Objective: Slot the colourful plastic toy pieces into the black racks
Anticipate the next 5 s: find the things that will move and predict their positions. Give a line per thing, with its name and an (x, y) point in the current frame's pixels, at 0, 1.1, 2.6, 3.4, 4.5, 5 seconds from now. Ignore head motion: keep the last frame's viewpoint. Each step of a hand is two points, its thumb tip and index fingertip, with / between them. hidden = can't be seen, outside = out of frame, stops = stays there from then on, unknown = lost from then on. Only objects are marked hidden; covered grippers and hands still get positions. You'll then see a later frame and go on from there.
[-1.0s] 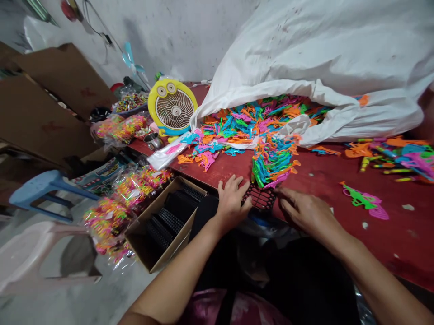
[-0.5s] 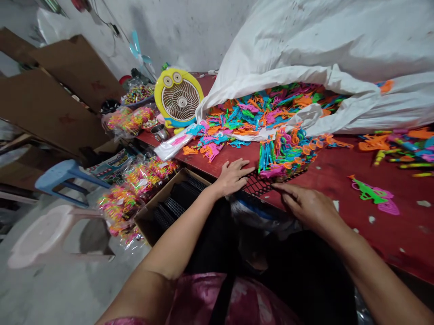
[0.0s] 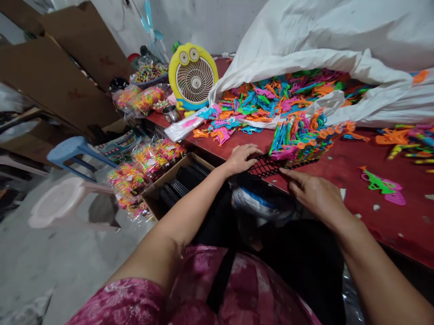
left hand: (256, 161)/(263, 155) (256, 161)/(267, 154) (257, 164)/(267, 157) (259, 183)/(272, 172) (262, 182)/(274, 174) (259, 184)/(274, 172)
right hand: (291, 181)/(281, 169) (290, 183)/(282, 168) (290, 181)/(289, 168) (316, 183)/(307, 173) (325, 189)/(315, 180) (326, 188)/(314, 180)

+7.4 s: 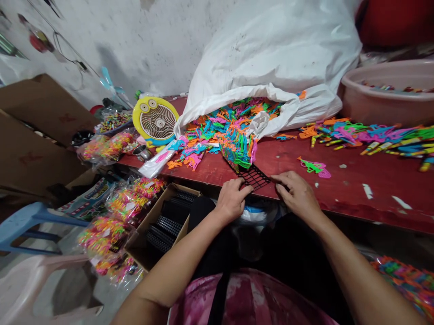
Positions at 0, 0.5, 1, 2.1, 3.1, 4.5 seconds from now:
left hand: (241, 197)/(252, 189) (235, 195)/(244, 191) (229, 193)/(236, 193) stops
right hand: (278, 183)/(268, 179) (272, 189)/(261, 186) (262, 192)/(252, 189) (259, 185)/(251, 185) (257, 181)/(250, 179) (255, 177)/(250, 174)

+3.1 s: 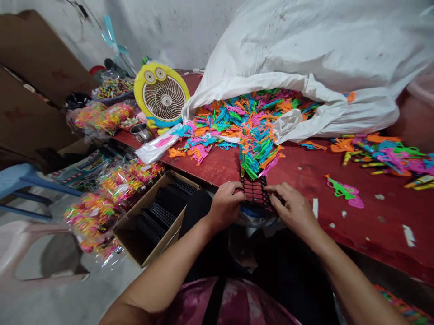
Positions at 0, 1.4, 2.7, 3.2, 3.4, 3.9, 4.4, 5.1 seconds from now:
black rack with colourful toy pieces: (256, 165) (256, 164) (270, 164) (270, 162) (269, 163) (283, 168) stops
small bunch of plastic toy guns: hidden hidden hidden outside (424, 187) (353, 202) (286, 195) (291, 198)
left hand: (238, 201)/(245, 202) (236, 203)/(245, 203) (247, 199)/(251, 200) (253, 193)/(252, 193) (245, 191)/(252, 184) (242, 183)/(255, 182) (293, 213)/(280, 191) (283, 206)/(286, 209)
right hand: (273, 194)/(265, 190) (270, 188)/(263, 183) (421, 179)/(432, 183) outside unknown

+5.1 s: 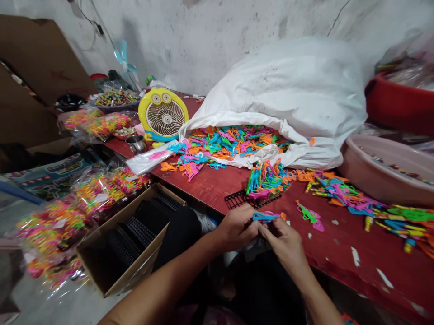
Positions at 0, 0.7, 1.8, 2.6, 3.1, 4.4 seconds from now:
black rack with colourful toy pieces: (262, 188) (262, 187) (259, 189) (258, 190) (260, 186) (269, 182)
small bunch of plastic toy guns: (267, 218) (282, 207) (269, 205) (263, 203) (255, 205) hidden
left hand: (261, 224)/(263, 227) (247, 222)/(250, 212) (246, 221)/(250, 214) (245, 222)/(249, 215) (258, 213)/(251, 195) (266, 191)/(268, 181)
right hand: (258, 224)/(260, 226) (271, 212)/(272, 213) (262, 212)/(263, 211) (259, 211)/(264, 221) (255, 209)/(258, 211) (286, 196)/(284, 189)

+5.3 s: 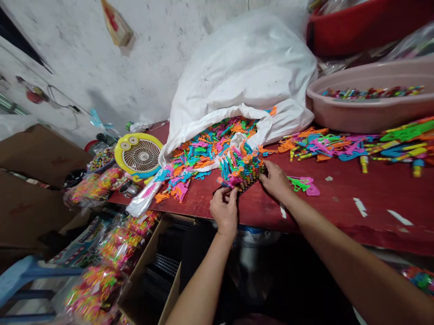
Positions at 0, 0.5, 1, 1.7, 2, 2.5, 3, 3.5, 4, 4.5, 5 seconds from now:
black rack with colourful toy pieces: (242, 173) (241, 174) (241, 174) (235, 179) (231, 177) (233, 175) (231, 174) (230, 175) (231, 176) stops
small bunch of plastic toy guns: hidden hidden hidden (229, 190) (229, 191) (236, 191) (240, 187) (239, 190) (237, 192) stops
left hand: (234, 189)/(230, 190) (235, 190)/(235, 194) (236, 193)/(238, 194) (237, 196)/(239, 194) (236, 197)/(238, 197) (236, 197)/(238, 202) (237, 198)/(238, 202) (238, 198)/(240, 200) stops
right hand: (261, 174)/(257, 164) (261, 177)/(256, 167) (260, 178)/(256, 169) (244, 186)/(238, 160) (234, 186)/(230, 183) (237, 192)/(235, 189) (232, 185)/(237, 184) (227, 186)/(232, 187) (227, 188)/(231, 189) (228, 184)/(232, 187) (229, 183)/(231, 187)

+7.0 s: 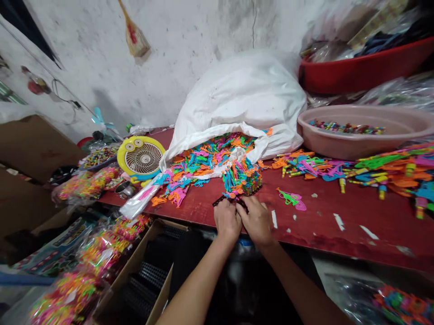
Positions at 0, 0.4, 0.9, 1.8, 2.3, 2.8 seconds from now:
black rack with colourful toy pieces: (241, 182) (244, 189) (261, 191) (261, 190) (246, 196) (244, 199)
small bunch of plastic toy guns: (233, 194) (250, 201) (281, 208) (233, 223) stops
left hand: (237, 207)/(237, 207) (259, 226)/(255, 209) (289, 226)/(293, 222) (267, 196)/(251, 172) (258, 193)/(248, 172) (252, 193)/(246, 172)
right hand: (239, 202)/(239, 199) (249, 207)/(248, 206) (283, 208)/(281, 194) (269, 203)/(270, 188) (259, 210)/(256, 194) (253, 198)/(253, 202)

